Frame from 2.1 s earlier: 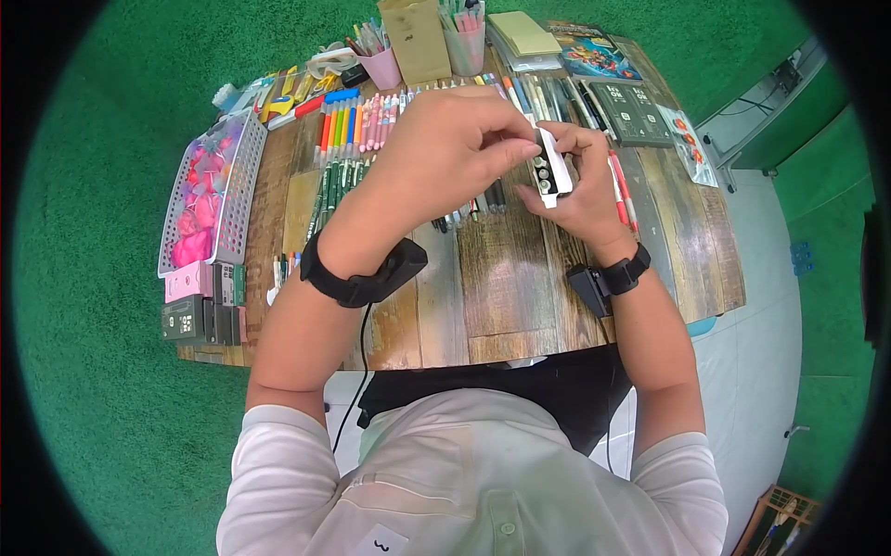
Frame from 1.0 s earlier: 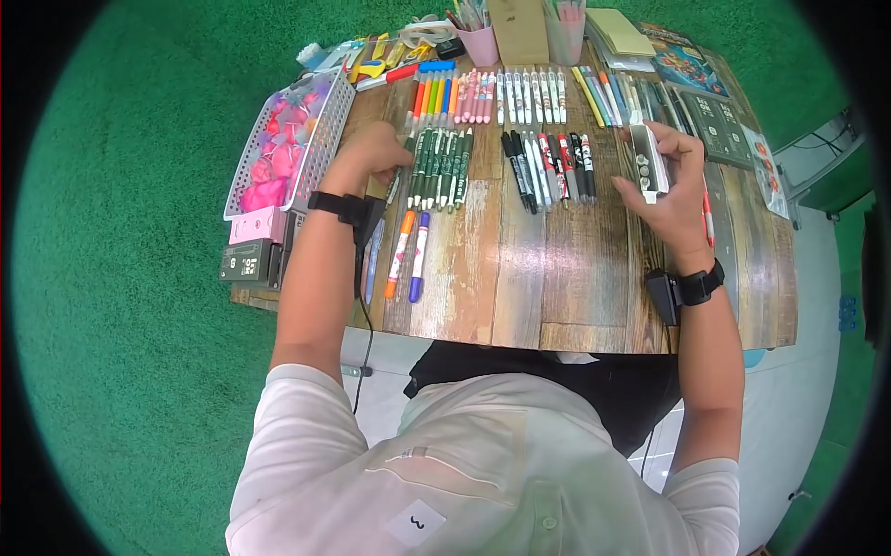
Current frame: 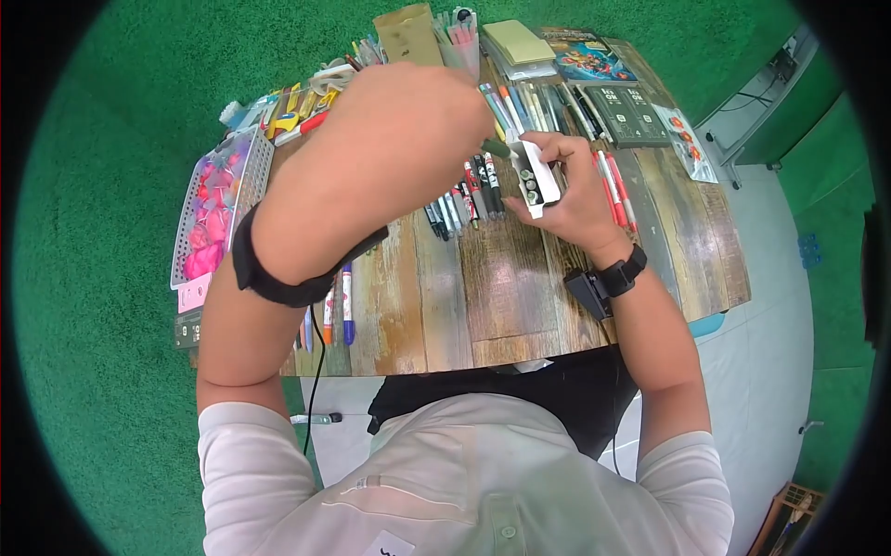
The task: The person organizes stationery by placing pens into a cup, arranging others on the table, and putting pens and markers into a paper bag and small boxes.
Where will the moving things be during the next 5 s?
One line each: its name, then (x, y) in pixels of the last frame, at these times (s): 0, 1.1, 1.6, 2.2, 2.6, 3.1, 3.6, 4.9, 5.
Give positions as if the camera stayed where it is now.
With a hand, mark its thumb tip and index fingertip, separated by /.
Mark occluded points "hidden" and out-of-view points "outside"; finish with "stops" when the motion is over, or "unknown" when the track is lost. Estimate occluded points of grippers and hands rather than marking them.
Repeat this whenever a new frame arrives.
green patterned pen: (494, 146) (520, 179) hidden hidden hidden hidden hidden hidden hidden
left hand: (451, 143)/(458, 130) (480, 207)/(489, 145) (532, 206)/(508, 142) (547, 183)/(526, 137) (534, 164)/(529, 137) (529, 149)/(528, 138) (520, 143)/(523, 122) (565, 194)/(548, 115) (562, 187)/(543, 113)
right hand: (507, 201)/(545, 154) (502, 223)/(538, 162) (505, 212)/(530, 132) (536, 196)/(536, 105) (559, 168)/(536, 115) (566, 148)/(532, 117) (566, 148)/(539, 127) (566, 164)/(543, 133) (566, 160)/(540, 129)

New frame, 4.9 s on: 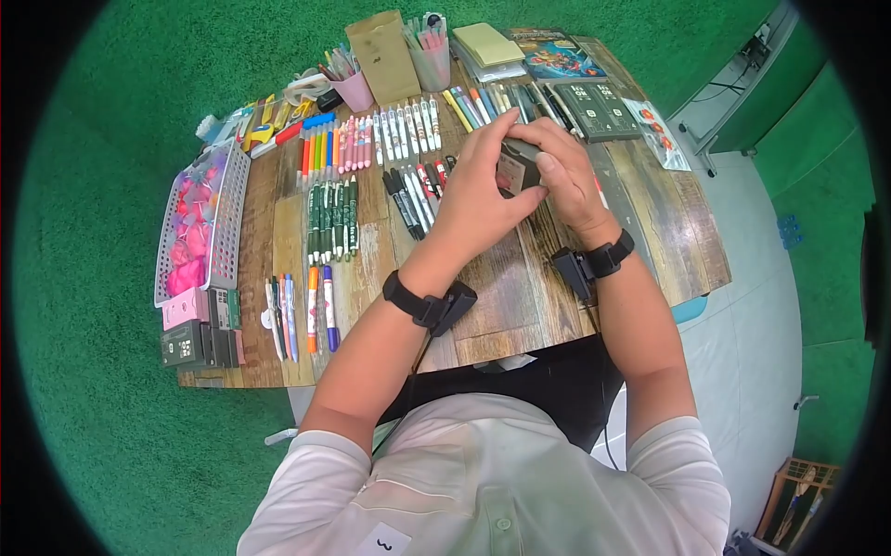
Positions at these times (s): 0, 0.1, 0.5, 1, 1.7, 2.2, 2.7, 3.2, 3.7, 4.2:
dark green pen box: (517, 168) (515, 163) (463, 144) (499, 136) (477, 131) (554, 97) (618, 94) (624, 88) (618, 93) (615, 95)
left hand: (537, 188)/(517, 113) (534, 182)/(512, 111) (440, 154)/(411, 89) (459, 155)/(437, 90) (499, 171)/(495, 140) (502, 177)/(489, 131) (421, 147)/(423, 131) (578, 43)/(578, 47) (593, 71)/(585, 75) (597, 72)/(585, 78)
right hand: (537, 159)/(513, 131) (537, 155)/(510, 128) (528, 125)/(491, 133) (546, 134)/(530, 99) (490, 159)/(508, 126) (559, 129)/(582, 96) (616, 108)/(637, 110) (623, 104)/(643, 104) (613, 109)/(630, 100) (610, 111)/(628, 101)

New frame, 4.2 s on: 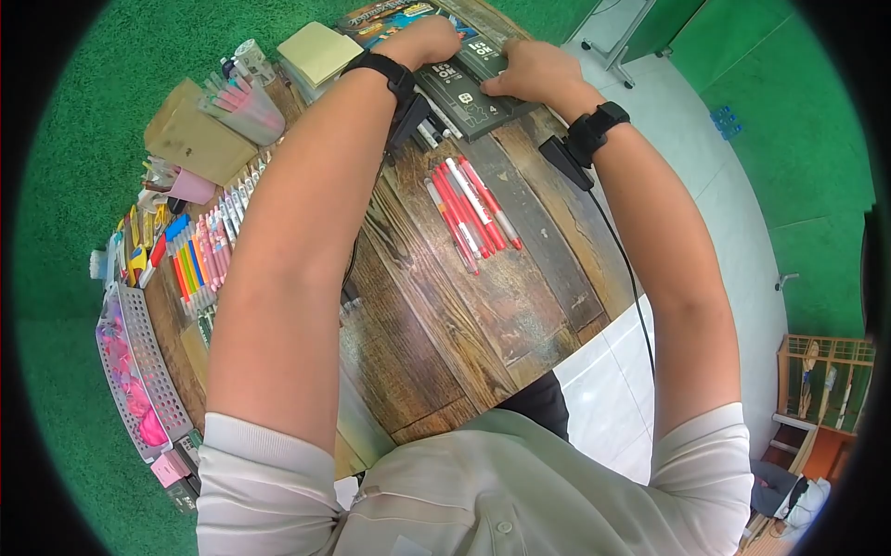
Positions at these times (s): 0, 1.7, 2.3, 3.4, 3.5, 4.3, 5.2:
dark green pen box: (491, 64) (486, 81) stops
dark green pen box: (184, 495) (184, 495) (187, 498) (258, 349) (288, 326) (284, 313) (298, 284)

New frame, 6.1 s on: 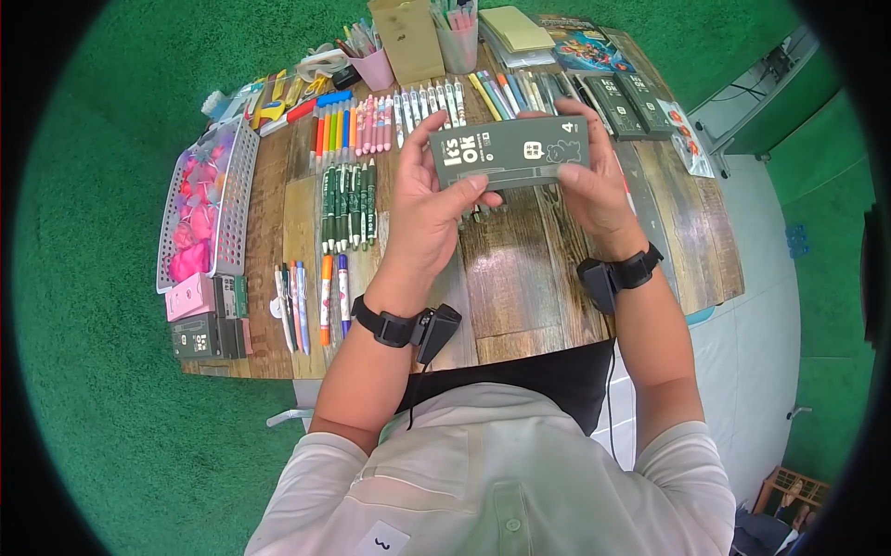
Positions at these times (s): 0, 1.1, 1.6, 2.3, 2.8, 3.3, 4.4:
dark green pen box: (510, 153) (484, 166) (465, 188) (529, 227) (534, 230) (536, 235) (544, 166)
left hand: (482, 174)/(447, 117) (452, 151)/(425, 109) (496, 194)/(491, 144) (534, 254)/(546, 221) (532, 260)/(542, 228) (536, 263)/(549, 231) (550, 149)/(540, 135)
right hand: (557, 170)/(556, 101) (547, 199)/(476, 177) (505, 204)/(503, 155) (540, 191)/(537, 193) (545, 213)/(536, 197) (578, 239)/(570, 241) (571, 159)/(560, 136)

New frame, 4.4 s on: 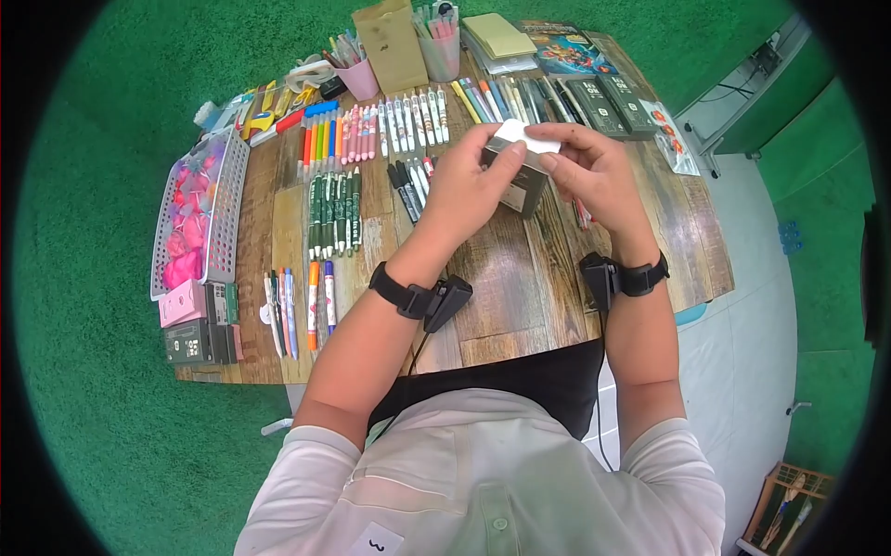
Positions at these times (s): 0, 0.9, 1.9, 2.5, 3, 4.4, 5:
dark green pen box: (519, 168) (522, 183) (530, 177) (545, 173) stops
black pen with white print: hidden hidden (477, 181) (477, 181) (477, 181) (486, 186) (502, 183)
left hand: (524, 151)/(516, 138) (489, 128)/(500, 134) (298, 180)/(288, 186) (426, 155)/(412, 153) (479, 156)/(461, 145) (484, 158)/(470, 153) (503, 171)/(496, 164)
right hand: (544, 159)/(534, 138) (521, 208)/(543, 170) (528, 192)/(550, 157) (540, 192)/(559, 148) (551, 194)/(565, 151) stops

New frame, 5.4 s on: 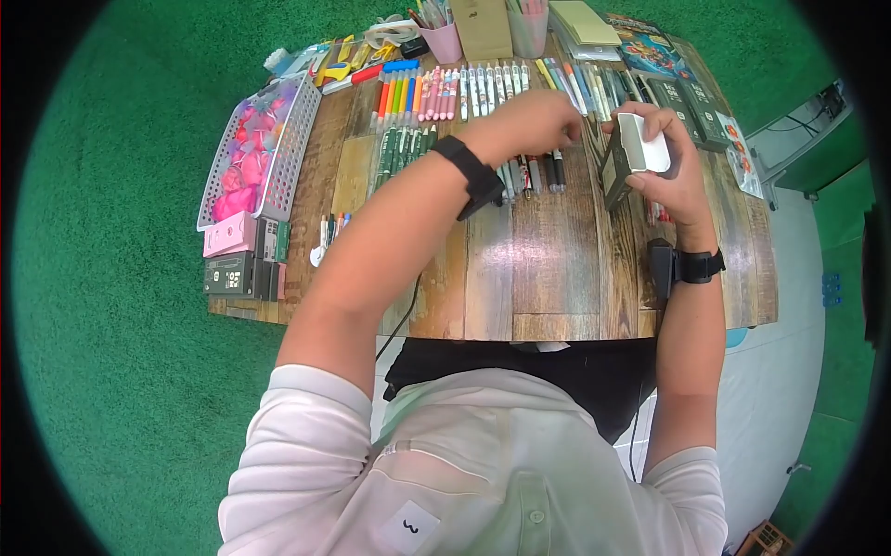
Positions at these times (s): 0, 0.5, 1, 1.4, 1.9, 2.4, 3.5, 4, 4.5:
green patterned pen: (383, 158) (383, 158) (383, 170) (494, 51) (656, 123) (638, 167) (638, 168) (641, 168) (648, 168)
green patterned pen: (433, 161) (433, 161) (433, 161) (433, 161) (433, 161) (433, 161) (443, 193) (560, 57) (647, 137)
left hand: (560, 141)/(561, 134) (405, 128)/(386, 135) (406, 135)/(384, 142) (476, 39)/(463, 39) (643, 126)/(651, 89) (452, 95)/(450, 92) (435, 190)/(448, 187) (515, 50)/(524, 35) (623, 129)/(639, 104)

